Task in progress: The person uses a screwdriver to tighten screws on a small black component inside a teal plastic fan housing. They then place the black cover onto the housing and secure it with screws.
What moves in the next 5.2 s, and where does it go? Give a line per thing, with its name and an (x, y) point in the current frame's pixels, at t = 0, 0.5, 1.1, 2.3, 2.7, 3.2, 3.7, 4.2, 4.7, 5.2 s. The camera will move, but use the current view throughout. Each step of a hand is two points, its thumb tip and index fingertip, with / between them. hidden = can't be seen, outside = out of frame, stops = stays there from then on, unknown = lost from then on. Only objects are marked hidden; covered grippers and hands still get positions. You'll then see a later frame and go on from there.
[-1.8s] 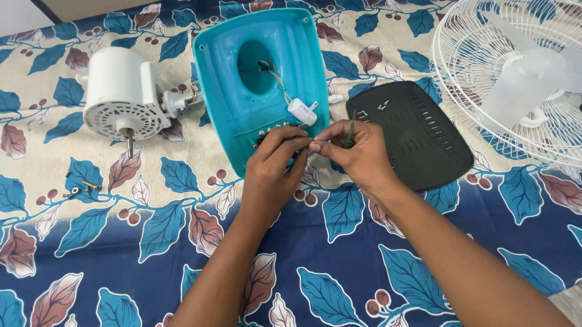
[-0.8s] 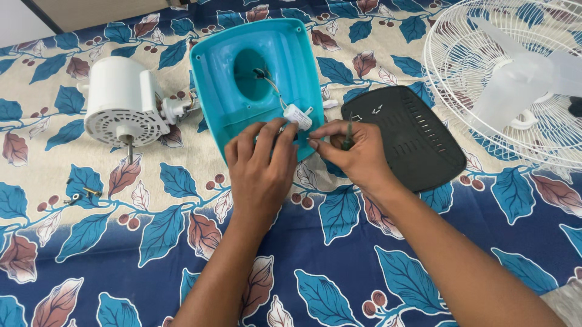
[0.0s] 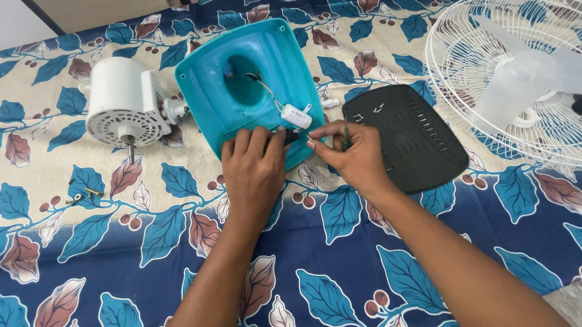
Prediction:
green-handled screwdriver: (346, 137) (339, 146) (331, 144) (320, 148) (319, 151) (334, 137) (338, 139) (337, 144) (322, 143) (323, 143)
small silver screw: (308, 136) (304, 135) (302, 134) (300, 136) stops
right hand: (312, 145)/(313, 136) (314, 142)/(312, 132) (308, 141)/(307, 131) (306, 142)/(308, 137) (306, 145)/(307, 133) (333, 150)/(327, 130) (332, 145)/(331, 135) (325, 146)/(326, 138) (319, 146)/(321, 139) (317, 148)/(321, 143)

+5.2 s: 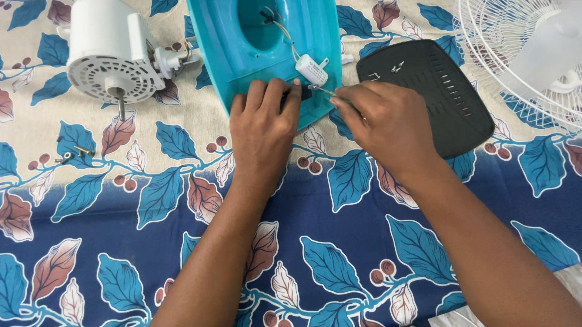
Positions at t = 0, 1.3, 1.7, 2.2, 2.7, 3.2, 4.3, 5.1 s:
green-handled screwdriver: (342, 98) (330, 104) (353, 97) (351, 96) (348, 98) (346, 100) (343, 100) (340, 99)
left hand: (291, 102)/(295, 82) (292, 103)/(295, 82) (292, 103)/(296, 81) (292, 102)/(296, 78) (292, 102)/(296, 78) (292, 102)/(296, 79) (292, 102)/(296, 78) (257, 77)/(239, 68)
right hand: (335, 104)/(340, 98) (329, 106)/(335, 105) (342, 104)/(351, 93) (342, 103)/(347, 96) (341, 105)/(348, 93) (338, 101)/(343, 98) (338, 106)/(343, 98) (335, 102)/(338, 95)

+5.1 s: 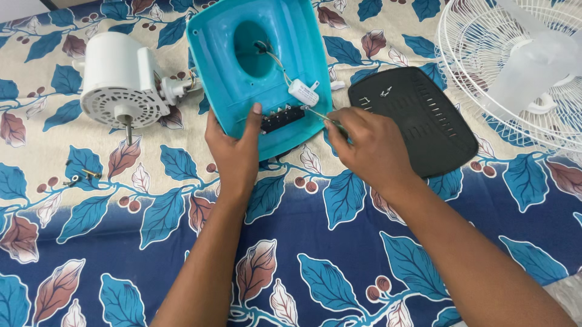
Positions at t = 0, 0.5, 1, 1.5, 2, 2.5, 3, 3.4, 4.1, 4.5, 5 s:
left hand: (257, 105)/(241, 97) (268, 109)/(243, 93) (274, 110)/(246, 93) (274, 110)/(246, 93) (275, 110)/(247, 92) (276, 111)/(246, 93) (275, 111)/(248, 94) (278, 112)/(248, 93) (238, 102)/(244, 107) (242, 102)/(243, 102) (236, 103)/(241, 105)

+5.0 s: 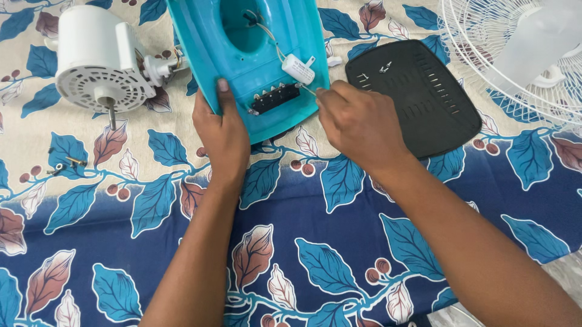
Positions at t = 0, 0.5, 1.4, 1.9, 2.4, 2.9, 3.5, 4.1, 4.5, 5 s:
teal plastic fan base housing: (248, 55) (250, 54) (251, 54) (248, 52) (249, 47) (250, 46) (261, 58) (278, 63) stops
green-handled screwdriver: (318, 95) (321, 104) (325, 102) (321, 100) (320, 99) (395, 68) (352, 88) (330, 97) stops
white cylindrical capacitor: (297, 70) (297, 70) (297, 70) (297, 70) (297, 70) (297, 70) (297, 70) (321, 80) (320, 83) (315, 74)
left hand: (222, 79)/(228, 82) (222, 80)/(227, 81) (223, 80)/(230, 78) (219, 79)/(228, 82) (226, 78)/(234, 81) (229, 79)/(231, 77) (233, 82)/(238, 85) (236, 94)/(243, 80) (243, 109)/(251, 95) (244, 105)/(252, 92)
right hand: (320, 104)/(321, 96) (317, 104)/(319, 102) (318, 103)/(318, 101) (314, 99)/(313, 98) (321, 96)/(312, 99) (387, 74)/(390, 63) (331, 89)/(340, 74) (330, 102)/(321, 67) (336, 99)/(327, 79) (332, 98)/(326, 76)

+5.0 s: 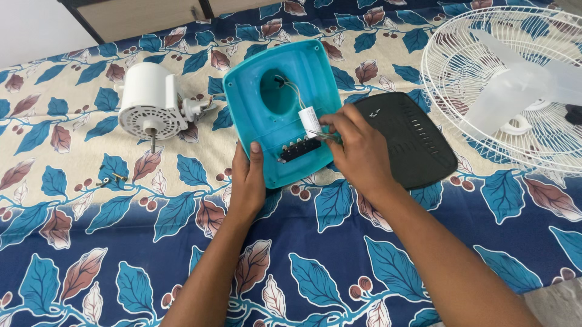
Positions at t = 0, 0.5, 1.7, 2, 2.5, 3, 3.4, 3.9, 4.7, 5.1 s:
teal plastic fan base housing: (284, 114) (290, 119) (293, 120) (293, 122) (291, 121) (290, 121) (289, 123) (289, 125) (284, 116) (283, 117)
green-handled screwdriver: (327, 136) (316, 153) (311, 152) (317, 154) (316, 163) (316, 155) (323, 155) (341, 134) (337, 138) (335, 139)
white cylindrical capacitor: (310, 122) (298, 133) (295, 143) (298, 144) (295, 139) (296, 140) (297, 142) (288, 144) (292, 136) (284, 132)
left hand: (253, 143)/(262, 132) (274, 152)/(267, 133) (285, 160)/(279, 146) (282, 160)/(267, 133) (276, 154)/(257, 131) (276, 154)/(255, 129) (278, 156)/(239, 129) (311, 157)/(299, 139) (310, 148)/(300, 124) (299, 143)/(295, 117)
right hand: (327, 140)/(322, 122) (306, 155)/(309, 142) (291, 158)/(300, 128) (296, 155)/(302, 128) (302, 149)/(298, 123) (302, 152)/(302, 122) (304, 150)/(308, 121) (324, 126)/(324, 125) (321, 129)/(320, 127) (321, 131)/(318, 127)

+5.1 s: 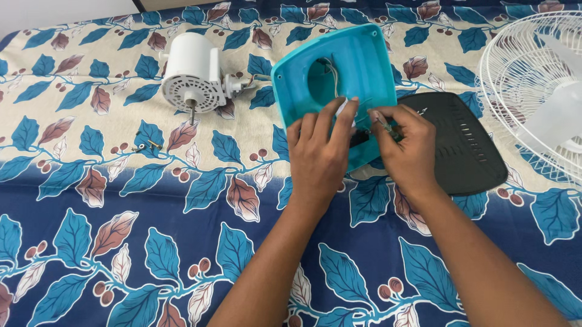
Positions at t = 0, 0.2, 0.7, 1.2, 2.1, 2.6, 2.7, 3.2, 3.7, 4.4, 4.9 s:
teal plastic fan base housing: (335, 98) (334, 98) (336, 98) (330, 100) (335, 99) (344, 99) (345, 99) (338, 108) (342, 107) (335, 111) (329, 113)
green-handled screwdriver: (387, 127) (387, 128) (390, 129) (388, 130) (386, 133) (379, 139) (378, 140) (372, 146) (365, 146) (456, 103) (446, 108)
white cylindrical capacitor: (346, 111) (347, 113) (349, 119) (340, 113) (342, 108) (362, 118) (360, 120) (356, 138) (346, 133) (332, 136) (332, 136)
left hand: (350, 127)/(352, 98) (345, 133)/(349, 97) (354, 128)/(344, 102) (345, 121)/(337, 100) (340, 129)/(351, 110) (353, 147)/(377, 109) (354, 151)/(383, 112) (299, 110)/(279, 87) (302, 114)/(290, 93) (289, 108)/(262, 86) (419, 181)/(425, 169)
right hand: (373, 118)/(370, 113) (373, 118)/(370, 114) (374, 118)/(372, 113) (372, 120)/(370, 114) (369, 121)/(369, 117) (355, 140)/(366, 93) (352, 138)/(359, 99) (355, 149)/(353, 124) (353, 142)/(355, 120) (442, 91)/(439, 78) (440, 113)/(440, 101)

